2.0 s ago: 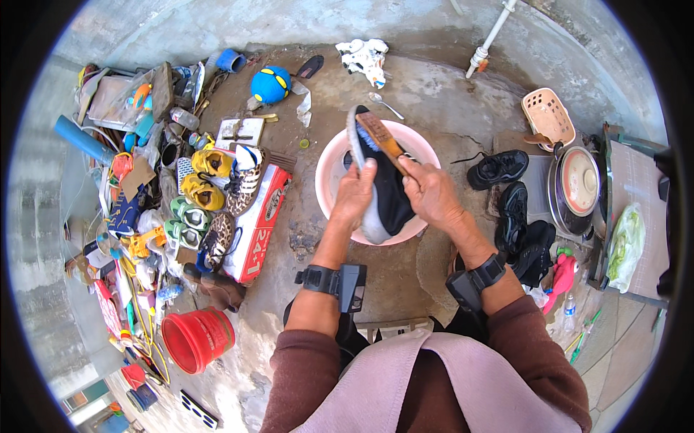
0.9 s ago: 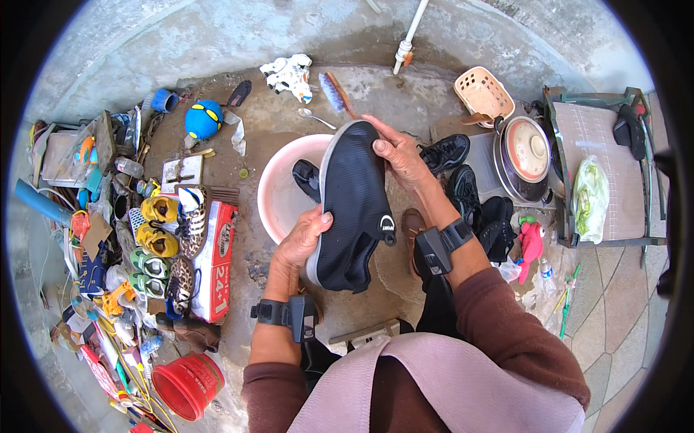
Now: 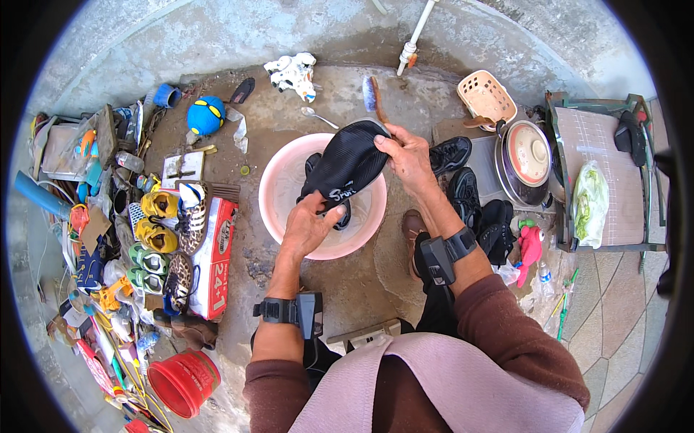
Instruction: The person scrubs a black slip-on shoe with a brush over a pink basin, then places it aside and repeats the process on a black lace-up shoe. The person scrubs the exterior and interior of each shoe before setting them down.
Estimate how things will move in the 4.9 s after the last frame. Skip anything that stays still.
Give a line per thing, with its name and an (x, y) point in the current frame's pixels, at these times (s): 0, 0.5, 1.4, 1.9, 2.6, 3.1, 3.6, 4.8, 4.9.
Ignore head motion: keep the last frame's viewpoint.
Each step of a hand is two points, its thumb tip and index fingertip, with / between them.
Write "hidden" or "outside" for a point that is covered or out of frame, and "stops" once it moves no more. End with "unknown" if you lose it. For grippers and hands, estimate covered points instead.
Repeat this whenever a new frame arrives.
black slip-on shoe with grey sole: (347, 165) (349, 161) (342, 170) (330, 159) (268, 170) (251, 181) (293, 188) (268, 193) (267, 192)
wooden scrub brush with blue bristles: (374, 100) (376, 89) (368, 95) (359, 77) (308, 188) (310, 173) (307, 142) (314, 149) (321, 153)
left hand: (337, 210)/(331, 196) (321, 199)/(319, 170) (336, 195)/(338, 205) (310, 193)/(317, 191) (236, 186)/(250, 172) (223, 193)/(234, 176) (262, 182)/(278, 173) (303, 198)/(300, 203) (302, 200)/(299, 204)
right hand: (377, 138)/(375, 128) (383, 133)/(381, 121) (382, 137)/(376, 128) (374, 136)/(372, 119) (325, 197)/(321, 185) (347, 201)/(337, 187) (336, 183)/(325, 162) (352, 186)/(334, 166) (356, 188)/(339, 168)

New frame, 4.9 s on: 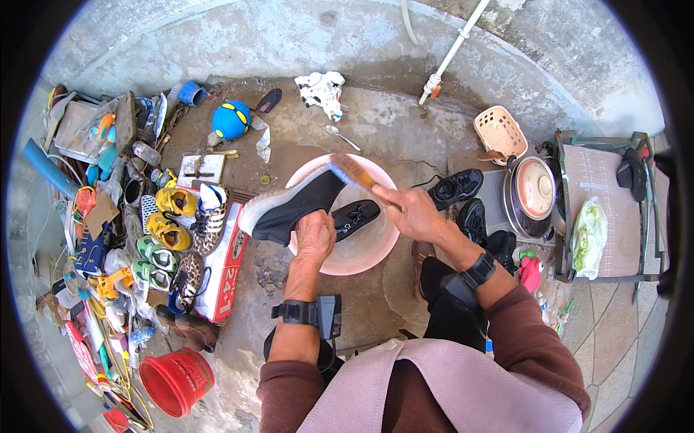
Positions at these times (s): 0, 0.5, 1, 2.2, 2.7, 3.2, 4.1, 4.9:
black slip-on shoe with grey sole: (294, 205) (282, 204) (290, 197) (277, 185) (266, 188) (288, 179) (277, 203) (276, 209)
wooden scrub brush with blue bristles: (356, 174) (378, 185) (355, 196) (334, 220) (354, 219) (354, 188) (348, 166) (352, 176)
left hand: (328, 216)/(324, 219) (307, 209)/(302, 221) (294, 206)/(290, 217) (257, 196)/(264, 186) (245, 202)/(252, 188) (260, 191)/(273, 177) (274, 200)/(276, 193) (264, 209)/(273, 198)
right hand: (385, 210)/(371, 190) (402, 203)/(390, 192) (373, 207)/(368, 203) (364, 264)/(355, 238) (381, 252)/(369, 232) (347, 215)/(339, 195) (363, 200)/(351, 184) (370, 198)/(362, 193)

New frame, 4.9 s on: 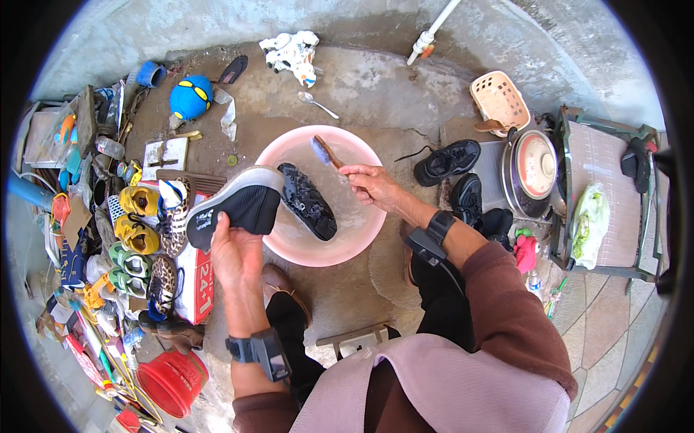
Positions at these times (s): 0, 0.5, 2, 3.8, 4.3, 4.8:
black slip-on shoe with grey sole: (236, 208) (241, 213) (216, 180) (234, 202) (239, 204) (311, 191)
wooden scrub brush with blue bristles: (327, 155) (282, 193) (325, 176) (295, 179) (358, 151) hidden
left hand: (222, 211)/(232, 195) (249, 194)/(262, 184) (206, 195)/(214, 179) (210, 200)/(218, 181) (274, 179)/(276, 182) (372, 218)/(362, 216)
right hand: (350, 180)/(340, 174) (331, 234)/(316, 212) (354, 215)/(344, 197) (336, 219)/(325, 202) (386, 186)/(382, 168) (401, 164)/(374, 163)

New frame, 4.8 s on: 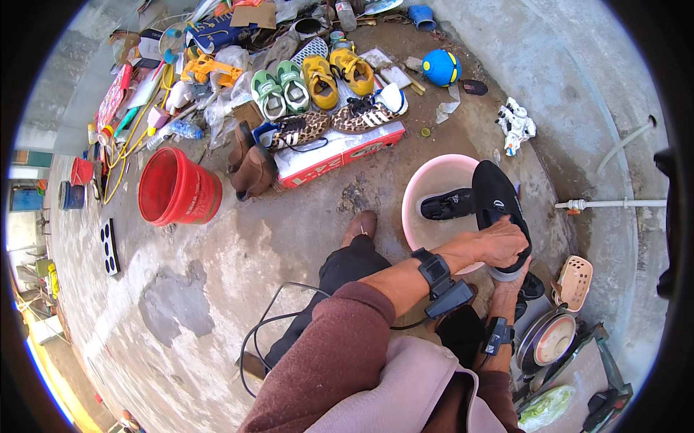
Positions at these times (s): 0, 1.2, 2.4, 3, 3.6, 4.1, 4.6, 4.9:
black slip-on shoe with grey sole: (500, 211) (270, 167) (274, 194) (278, 188) (278, 198) stops
black slip-on shoe with grey sole: (448, 204) (448, 204) (448, 204) (448, 204) (448, 204) (448, 204) (448, 204) (453, 220)
wooden scrub brush with blue bristles: hidden (560, 184) (532, 244) (525, 241) (531, 247) (504, 226) (447, 184) (436, 191)
left hand: (513, 257)/(509, 251) (314, 177)/(261, 115) (291, 202)/(264, 179) (279, 185)/(264, 175) (268, 162)/(245, 148) (501, 220)/(504, 195) (459, 165)/(459, 161) (459, 159)/(460, 156)
right hand: (528, 250)/(513, 235) (543, 244)/(561, 219) (516, 292)/(532, 274) (511, 288)/(525, 271) (513, 293)/(526, 274) (478, 255)/(480, 255) (436, 210)/(444, 207) (432, 217)/(435, 213)

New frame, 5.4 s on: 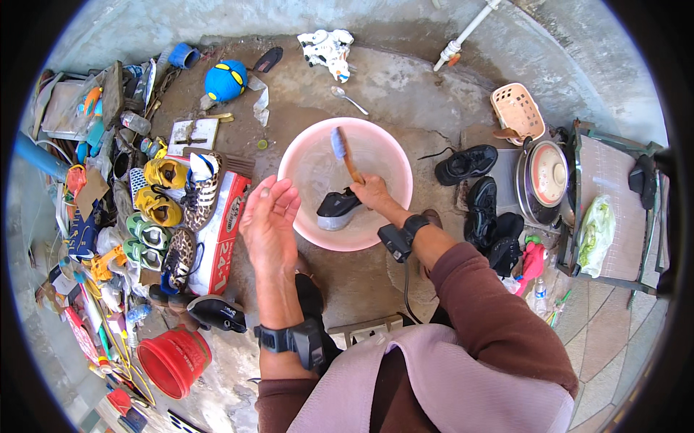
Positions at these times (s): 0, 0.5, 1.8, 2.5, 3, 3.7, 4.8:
black slip-on shoe with grey sole: (340, 206) (383, 186) (336, 194) (323, 182) (357, 191) (348, 176) (355, 192)
wooden scrub brush with blue bristles: (346, 154) (431, 99) (344, 172) (336, 184) (363, 165) (383, 183) (361, 138)
left hand: (265, 190)/(270, 179) (322, 180)/(350, 173) (346, 196)/(323, 160) (336, 194)/(309, 154) (360, 207)/(339, 163) (341, 207)/(330, 165) (353, 208)/(350, 179)
right hand: (353, 185)/(356, 183) (411, 151)/(405, 152) (376, 221)/(367, 193) (359, 222)/(349, 195) (372, 188)/(366, 176) (385, 202)/(382, 194) (378, 183)/(371, 159)

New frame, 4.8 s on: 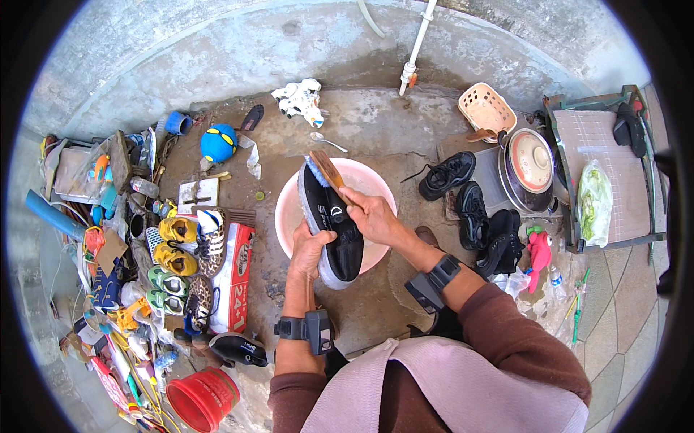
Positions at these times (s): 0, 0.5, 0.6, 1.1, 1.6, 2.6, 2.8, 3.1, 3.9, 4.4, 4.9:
black slip-on shoe with grey sole: (331, 222) (329, 223) (332, 222) (354, 204) (342, 204) (291, 217) (295, 218) (286, 217) (325, 219) (318, 221) (327, 232)
wooden scrub brush with blue bristles: (329, 175) (326, 180) (335, 164) (376, 151) (324, 157) (300, 212) (330, 187) (355, 238) (334, 174) (325, 178) (350, 156)
left hand: (332, 235)/(327, 211) (335, 239)/(329, 214) (336, 240)/(330, 213) (340, 253)/(339, 206) (298, 210)/(329, 210) (263, 216)/(285, 204) (281, 218)/(289, 201) (287, 224)/(273, 204) (325, 238)/(313, 206) (302, 234)/(313, 203) (297, 239)/(321, 219)
right hand: (351, 210)/(341, 191) (352, 211)/(343, 192) (357, 200)/(349, 179) (367, 174)/(367, 168) (348, 223)/(343, 175) (340, 235)/(327, 216) (349, 206)/(345, 191) (366, 243)/(363, 237) (357, 199)/(352, 183) (351, 208)/(342, 190) (360, 195)/(361, 166)

